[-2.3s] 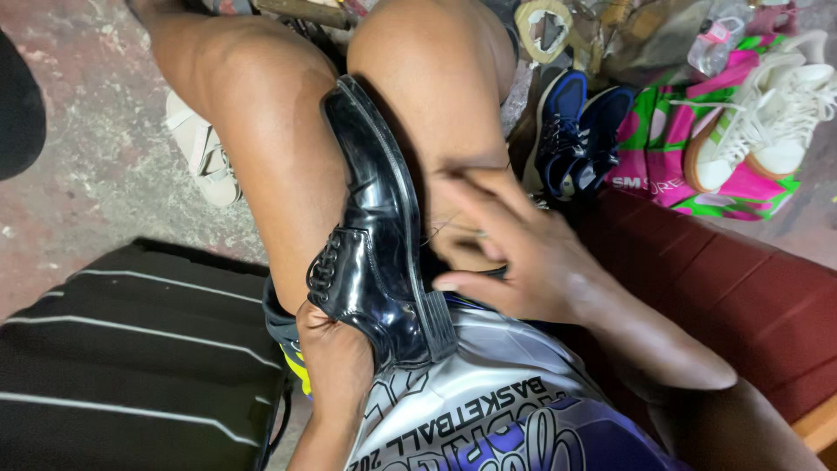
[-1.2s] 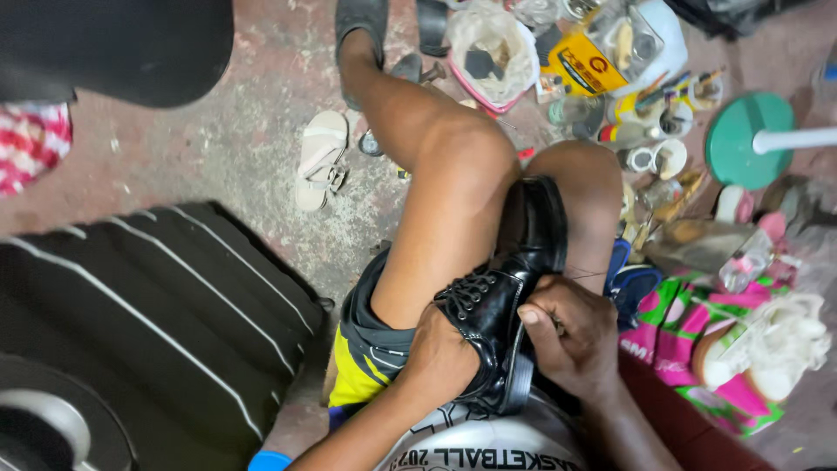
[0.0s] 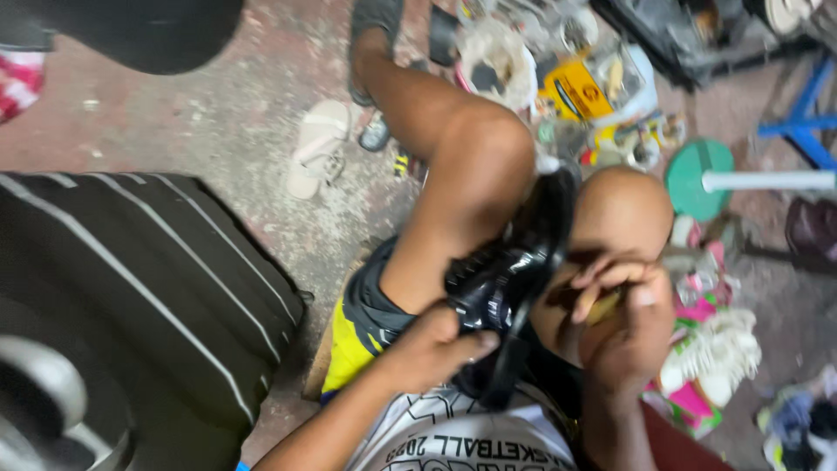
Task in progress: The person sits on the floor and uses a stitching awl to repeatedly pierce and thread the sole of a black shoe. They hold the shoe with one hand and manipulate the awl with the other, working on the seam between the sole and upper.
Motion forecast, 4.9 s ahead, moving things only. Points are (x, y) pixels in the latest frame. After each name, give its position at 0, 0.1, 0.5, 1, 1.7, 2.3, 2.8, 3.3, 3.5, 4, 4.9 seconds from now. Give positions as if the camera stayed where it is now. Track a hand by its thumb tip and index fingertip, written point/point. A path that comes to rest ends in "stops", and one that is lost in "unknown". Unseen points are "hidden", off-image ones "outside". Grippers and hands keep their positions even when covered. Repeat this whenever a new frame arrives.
black leather lace-up shoe: (517, 281) (495, 285) (466, 292) (464, 297) (473, 281) (508, 267) (495, 259) (478, 289) (511, 274) (506, 281) (501, 276)
wooden-handled stitching awl: (604, 307) (626, 307) (674, 316) (497, 306) (508, 297) (539, 292) (524, 285) (546, 294) (554, 298) (574, 307) (572, 302)
thin black thread: (642, 268) (648, 267) (583, 314) (624, 303) (581, 267) (581, 267) (581, 267) (594, 268) stops
left hand: (491, 343)/(493, 336) (458, 339)/(472, 321) (383, 333)/(432, 287) (383, 344)/(427, 295) (418, 345)/(436, 296) (493, 337)/(487, 304) (487, 337)/(481, 302) (484, 342)/(476, 322) (418, 327)/(410, 338) (432, 303)/(426, 291) (462, 315)/(488, 304)
right hand: (648, 291)/(611, 285) (678, 283)/(636, 289) (689, 289)/(688, 268) (506, 320)/(497, 300) (523, 311)/(513, 286) (553, 306)/(543, 285) (538, 293)/(524, 273) (512, 302)/(507, 296) (543, 295)/(545, 286) (541, 294)/(545, 288) (555, 302)/(542, 286)

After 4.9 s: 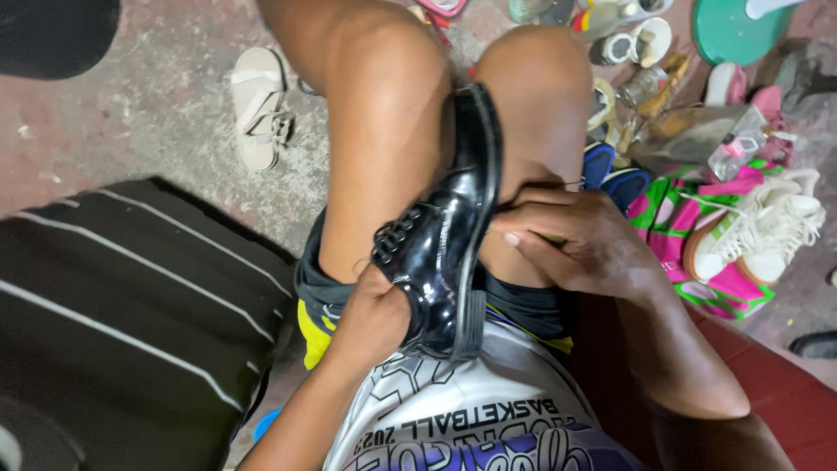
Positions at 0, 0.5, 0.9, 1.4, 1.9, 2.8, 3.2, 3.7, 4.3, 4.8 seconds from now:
black leather lace-up shoe: (442, 229) (444, 227) (441, 224) (444, 228) (442, 229) (492, 204) (492, 204) (469, 195) (472, 192) (474, 185)
wooden-handled stitching awl: (536, 235) (530, 238) (520, 240) hidden hidden (513, 247) (565, 274) (499, 225) hidden hidden
thin black thread: (565, 184) (566, 184) (563, 184) (542, 194) (521, 208) (546, 193) (515, 249) (487, 240) (504, 238) (515, 227)
left hand: (420, 275)/(446, 256) (421, 271)/(439, 256) (423, 278)/(437, 258) (425, 279)/(440, 264) (402, 304)/(420, 281) (416, 237)/(413, 201) (441, 249)/(450, 180) (503, 304)/(509, 167) (509, 307)/(515, 171) (484, 290)/(503, 227)
right hand: (518, 239)/(498, 224) (511, 240)/(489, 224) (503, 230)/(489, 223) (484, 242)/(507, 236) (532, 219)/(575, 224) (496, 235)/(501, 196) (532, 278)/(531, 275) (503, 260)/(526, 242) (778, 186)/(795, 181) (533, 246)/(522, 217)

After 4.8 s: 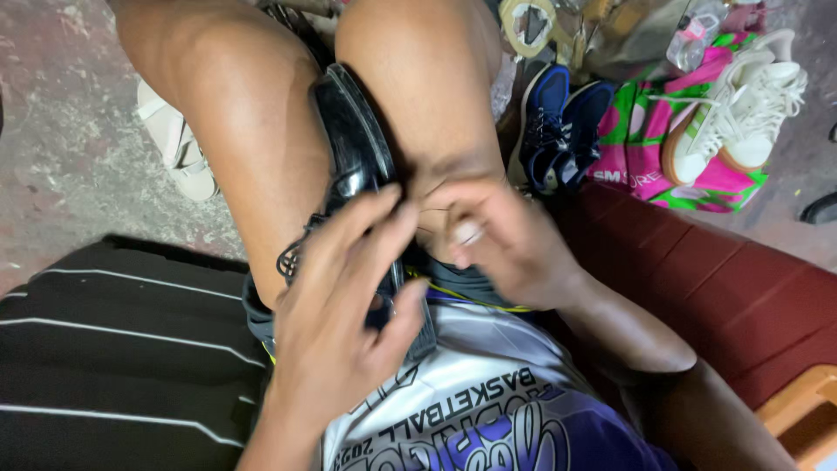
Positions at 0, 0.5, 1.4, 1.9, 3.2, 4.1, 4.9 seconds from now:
black leather lace-up shoe: (356, 190) (367, 224) (372, 234) (370, 229) (360, 225) (376, 226) (360, 243)
wooden-handled stitching awl: hidden (481, 233) (463, 235) (459, 227) (521, 181) hidden (556, 147)
thin black thread: (438, 209) (442, 201) (444, 220) (438, 200) (451, 219) (478, 171) (464, 160)
left hand: (409, 292)/(394, 229) (342, 327)/(339, 297) (252, 331)/(252, 350) (360, 301)/(378, 289) (354, 302)/(366, 276) (385, 273)/(387, 268) (337, 304)/(349, 264)
right hand: (458, 226)/(441, 197) (447, 268)/(451, 187) (405, 264)/(419, 188) (405, 261)/(415, 186) (489, 188)/(492, 206) (367, 231)/(390, 235) (566, 131)/(541, 143)

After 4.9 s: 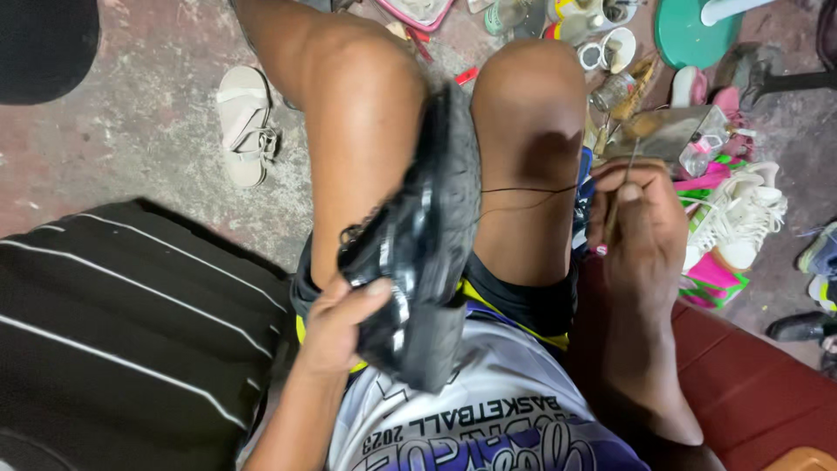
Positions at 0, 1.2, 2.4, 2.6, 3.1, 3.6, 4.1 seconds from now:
black leather lace-up shoe: (418, 242) (424, 257) (435, 192) (426, 193) (443, 221) (450, 236) (456, 238)
wooden-handled stitching awl: (620, 196) (454, 260) (469, 210) (461, 207) (522, 225) (545, 235) (547, 240)
thin black thread: (526, 194) (484, 194) (484, 194) (484, 194) (484, 194) (337, 259) (315, 286)
left hand: (386, 292)/(401, 260) (361, 309)/(388, 263) (449, 290)/(441, 263) (447, 287)/(438, 259) (390, 305)/(399, 299) (382, 281)/(366, 268) (384, 300)/(394, 301)
right hand: (633, 184)/(607, 190) (484, 276)/(463, 251) (490, 215)/(474, 203) (476, 210)/(464, 201) (484, 222)/(487, 217) (508, 227)/(509, 226) (512, 229)/(512, 227)

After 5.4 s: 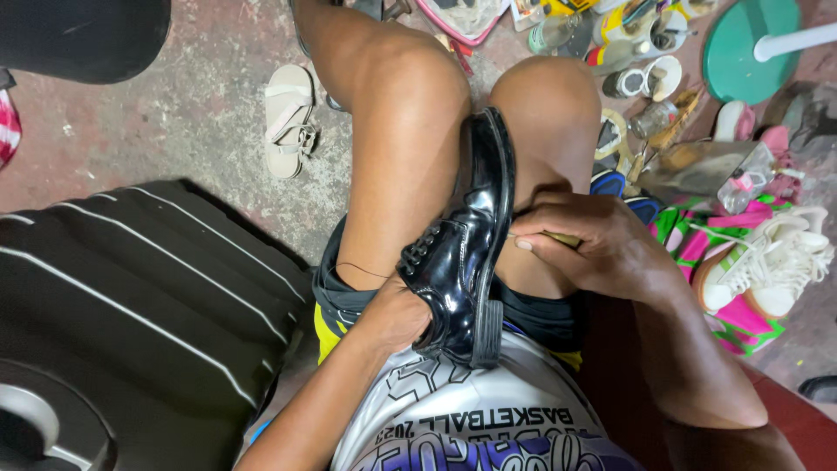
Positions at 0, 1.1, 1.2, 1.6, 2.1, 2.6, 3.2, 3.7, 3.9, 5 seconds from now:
black leather lace-up shoe: (460, 246) (479, 224) (479, 224) (479, 224) (479, 224) (479, 224) (479, 224) (477, 201) (480, 193) (495, 220)
wooden-handled stitching awl: (560, 237) hidden hidden hidden (484, 277) (507, 274) (541, 269) (571, 265) (505, 250) (551, 240)
thin black thread: (360, 270) (520, 225) (518, 228) (534, 217) (527, 232) (499, 227) (533, 220) (499, 253) (577, 208) (495, 235)
left hand: (460, 271)/(471, 245) (391, 314)/(404, 306) (380, 294)/(380, 282) (516, 254)/(512, 244) (407, 224)/(410, 187) (400, 225)/(411, 190) (403, 221)/(413, 182) (504, 273)/(524, 198) (510, 280)/(516, 173) (519, 286)/(507, 164)
right hand: (523, 248)/(517, 231) (560, 234)/(602, 250) (552, 244)/(590, 254) (520, 276)/(542, 264) (490, 286)/(490, 264) (529, 231)/(526, 213) (711, 213)/(728, 187) (531, 266)/(532, 250) (500, 255)/(507, 237) (583, 249)/(583, 206)

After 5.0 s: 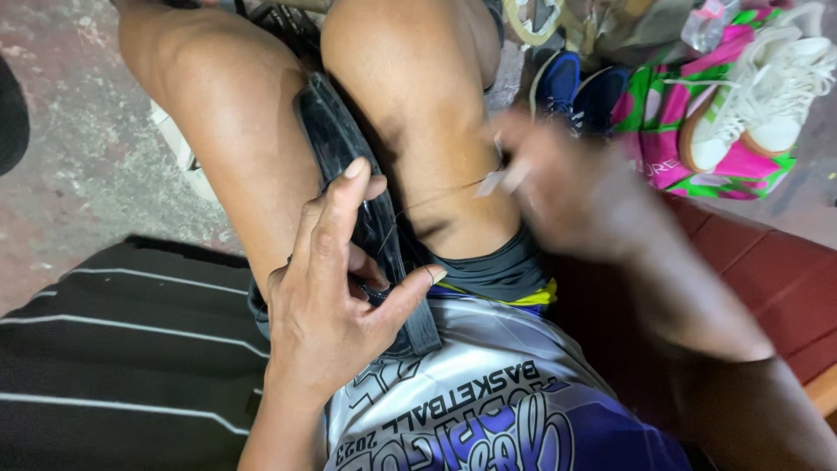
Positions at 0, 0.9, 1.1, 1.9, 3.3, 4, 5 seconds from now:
black leather lace-up shoe: (369, 222) (370, 238) (371, 237) (377, 231) (375, 240) (358, 237) (394, 248)
wooden-handled stitching awl: (494, 182) (471, 241) (465, 238) (461, 218) (455, 227) (448, 238) (476, 210)
thin black thread: (432, 199) (434, 221) (438, 225) (311, 301) (500, 161) (486, 172) (481, 185)
left hand: (439, 274)/(350, 154) (345, 316)/(347, 329) (297, 331)/(298, 373) (305, 307)/(285, 299) (376, 307)/(379, 310) (337, 285)/(348, 278) (371, 302)/(388, 271)
right hand: (533, 180)/(517, 131) (420, 288)/(427, 186) (406, 276)/(418, 180) (408, 250)/(417, 164) (401, 267)/(405, 175) (408, 282)/(417, 158) (433, 217)/(445, 233)

